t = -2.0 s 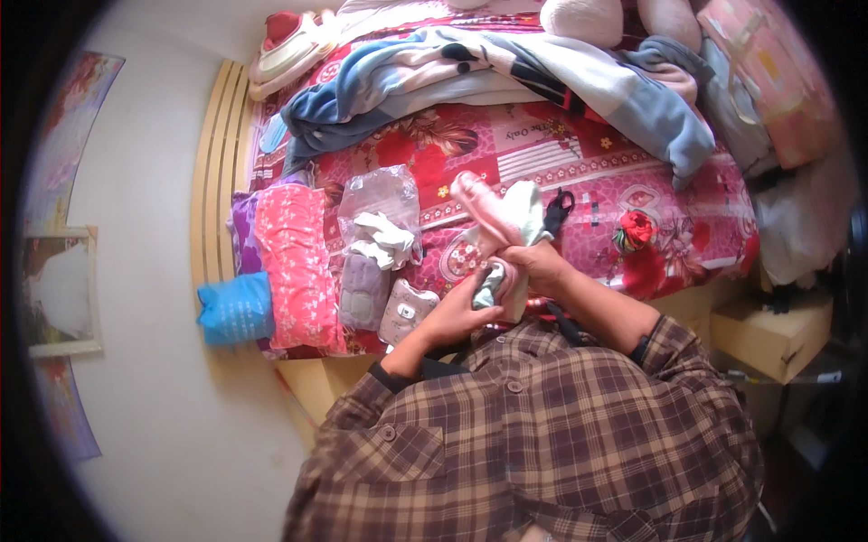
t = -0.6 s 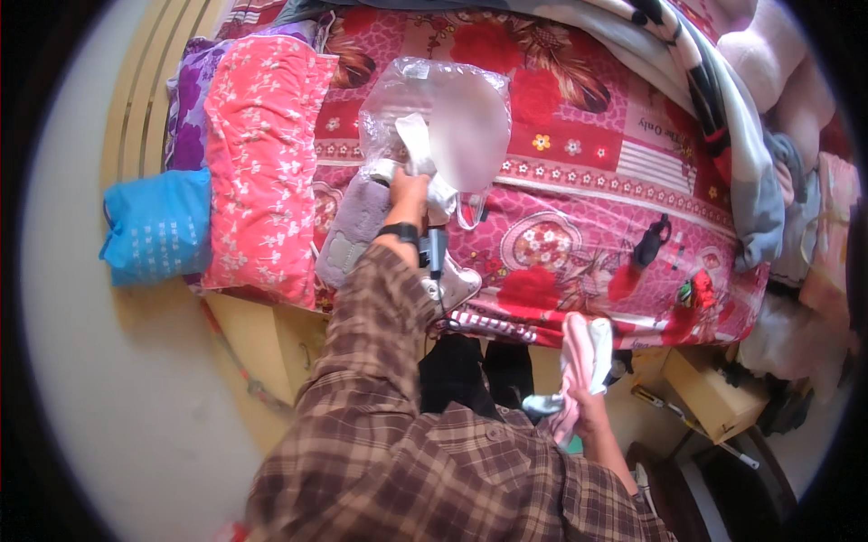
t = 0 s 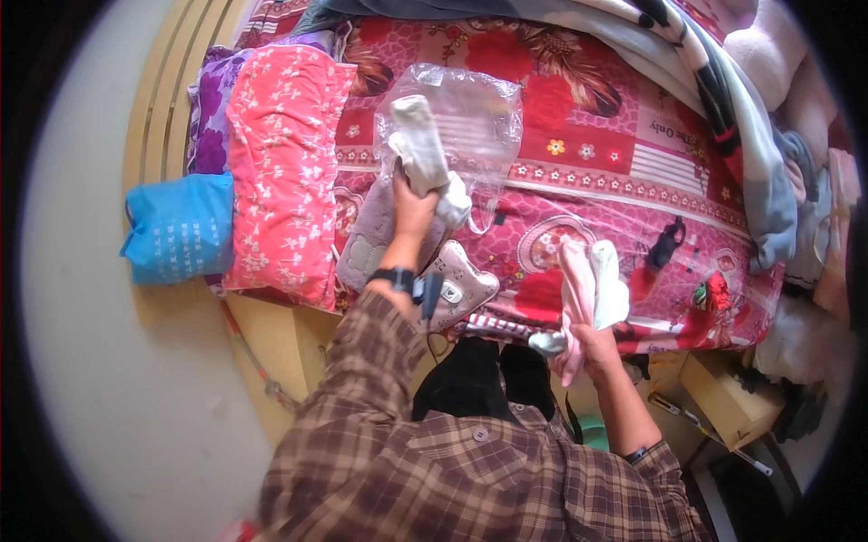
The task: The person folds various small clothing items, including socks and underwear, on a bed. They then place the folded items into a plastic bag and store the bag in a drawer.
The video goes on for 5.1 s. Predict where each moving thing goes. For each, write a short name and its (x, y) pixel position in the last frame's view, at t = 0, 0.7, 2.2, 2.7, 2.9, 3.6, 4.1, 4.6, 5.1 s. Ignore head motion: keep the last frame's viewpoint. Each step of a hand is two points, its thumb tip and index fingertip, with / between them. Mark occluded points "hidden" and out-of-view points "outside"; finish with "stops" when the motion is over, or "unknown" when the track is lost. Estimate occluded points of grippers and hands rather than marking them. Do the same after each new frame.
pink and mint socks bundle: (583, 298) (555, 267) (604, 409) hidden hidden hidden hidden hidden hidden
white socks bundle: (429, 160) (584, 301) (686, 376) (648, 313) (633, 317) (655, 322) (687, 314) (704, 312) (640, 365)
clear plastic bag: (458, 129) (458, 129) (612, 262) (613, 339) (606, 340) (632, 323) (676, 325) (667, 332) (595, 373)
red and green rolled garment: (712, 293) (712, 293) (712, 293) (712, 293) (712, 293) (716, 292) (715, 279) (596, 313) (587, 376)
small black garment: (666, 245) (666, 245) (666, 245) (666, 245) (666, 245) (666, 245) (666, 245) (666, 245) (648, 242)
left hand: (438, 189)/(403, 160) (549, 358)/(556, 324) (558, 438)/(588, 407) (618, 475)/(628, 462) (618, 471)/(624, 460) (625, 366)/(615, 366) (690, 367)/(673, 350) (661, 398)/(651, 392) (597, 450)/(588, 448)
right hand: (575, 328)/(576, 309) (560, 331)/(557, 314) (658, 351)/(649, 342) (642, 284)/(633, 279) (611, 297)/(613, 295) (692, 295)/(709, 286) (711, 288)/(711, 272) (588, 344)/(581, 322) (661, 240)/(652, 223)

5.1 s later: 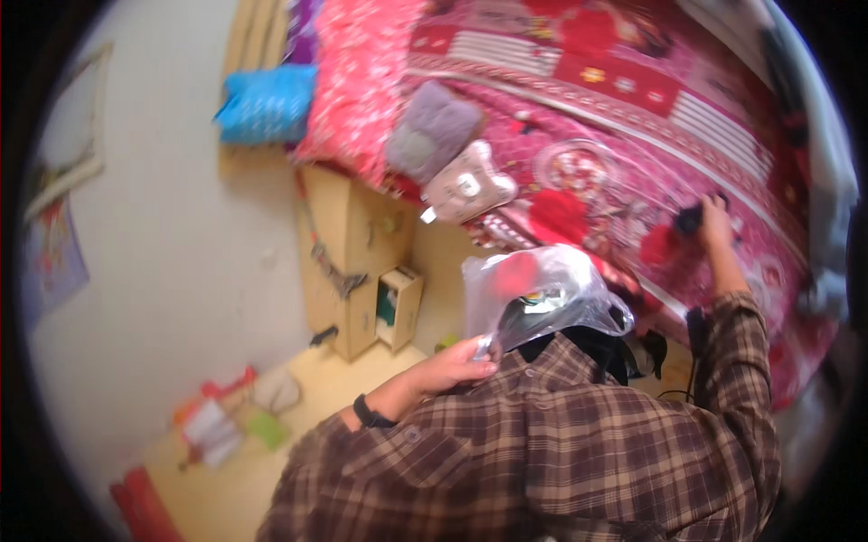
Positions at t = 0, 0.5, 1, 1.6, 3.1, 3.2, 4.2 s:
white socks bundle: (559, 282) (466, 324) (389, 347) (333, 361) hidden hidden hidden
clear plastic bag: (542, 291) (457, 325) (365, 323) (339, 376) (386, 409) (385, 409) (376, 402)
red and green rolled garment: (515, 278) (369, 363) (312, 359) (289, 420) hidden hidden hidden
small black garment: (696, 215) (599, 272) (464, 339) (349, 383) hidden hidden hidden
left hand: (497, 366)/(496, 363) (444, 333)/(446, 341) (326, 410)/(345, 386) (328, 392)/(331, 385) (350, 415)/(354, 410) (351, 411)/(356, 405) (353, 391)/(361, 379)
right hand: (709, 218)/(704, 196) (597, 280)/(583, 267) (442, 317)/(432, 293) (343, 348)/(336, 342) (333, 372)/(333, 366) (335, 379)/(335, 373) (343, 391)/(340, 385)

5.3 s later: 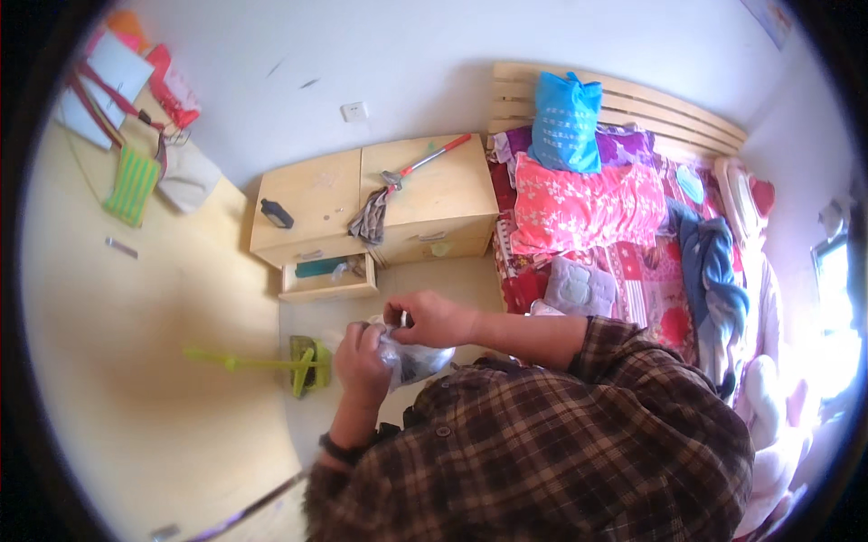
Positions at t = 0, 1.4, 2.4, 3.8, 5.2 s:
clear plastic bag: (411, 355) (403, 341) (370, 354) (383, 273) (409, 373)
left hand: (387, 340)/(383, 327) (418, 365)/(422, 354) (389, 378)/(376, 377) (387, 305)/(383, 287) (408, 385)/(407, 390)
right hand: (398, 334)/(394, 321) (405, 342)/(399, 336) (397, 357)/(389, 349) (393, 299)/(392, 297) (445, 266)/(442, 254)

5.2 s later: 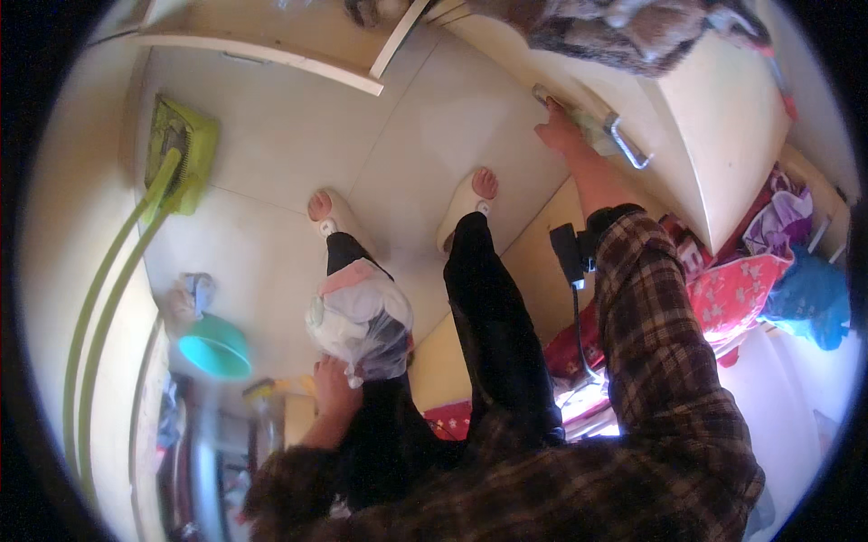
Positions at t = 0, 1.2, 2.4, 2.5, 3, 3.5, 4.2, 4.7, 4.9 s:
clear plastic bag: (361, 320) (358, 319) (360, 316) (359, 315) (361, 318) (360, 313) (349, 17) outside outside
light wooden drawer with metal handle: (553, 106) (489, 162) (507, 142) (521, 132) (556, 106) (548, 104) stops
left hand: (359, 364)/(352, 365) (357, 363)/(353, 361) (363, 358)/(356, 357) (364, 357)/(356, 357) (369, 362)/(362, 360) (375, 370)/(374, 369) (364, 358)/(357, 338) stops
right hand: (536, 125)/(548, 96) (559, 164)/(564, 156) (530, 191)/(533, 176) (542, 179)/(547, 160) (549, 133)/(565, 117) (384, 328)/(385, 266) (386, 46)/outside (354, 44)/(353, 14) (305, 38)/(316, 16)

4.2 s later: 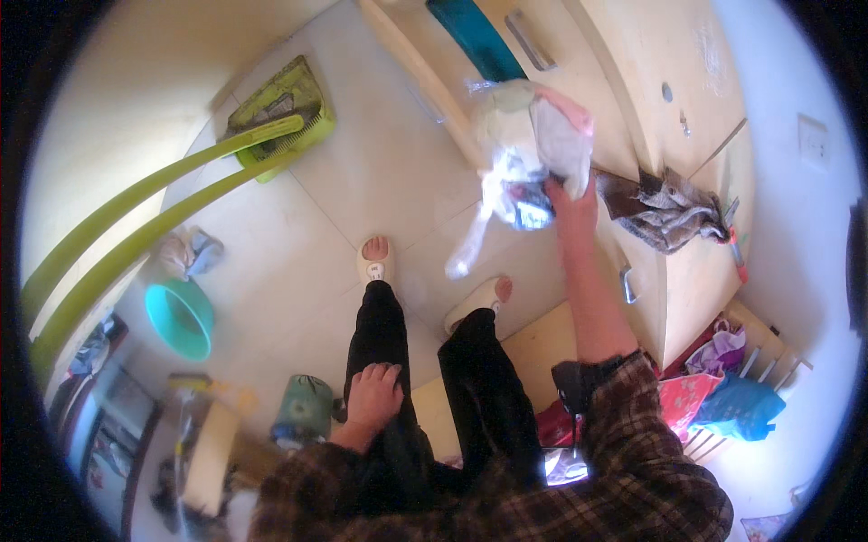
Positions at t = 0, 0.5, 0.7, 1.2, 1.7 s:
clear plastic bag: (532, 149) (494, 105) (495, 101) (503, 111) (503, 111)
left hand: (396, 386)/(396, 367) (389, 385)/(389, 369) (387, 386)/(388, 370) (389, 374)/(388, 361) (371, 384)/(368, 369)
right hand: (546, 182)/(571, 164) (504, 157)/(510, 135) (483, 133)/(489, 120) (464, 345)/(464, 331) (511, 459)/(510, 437)

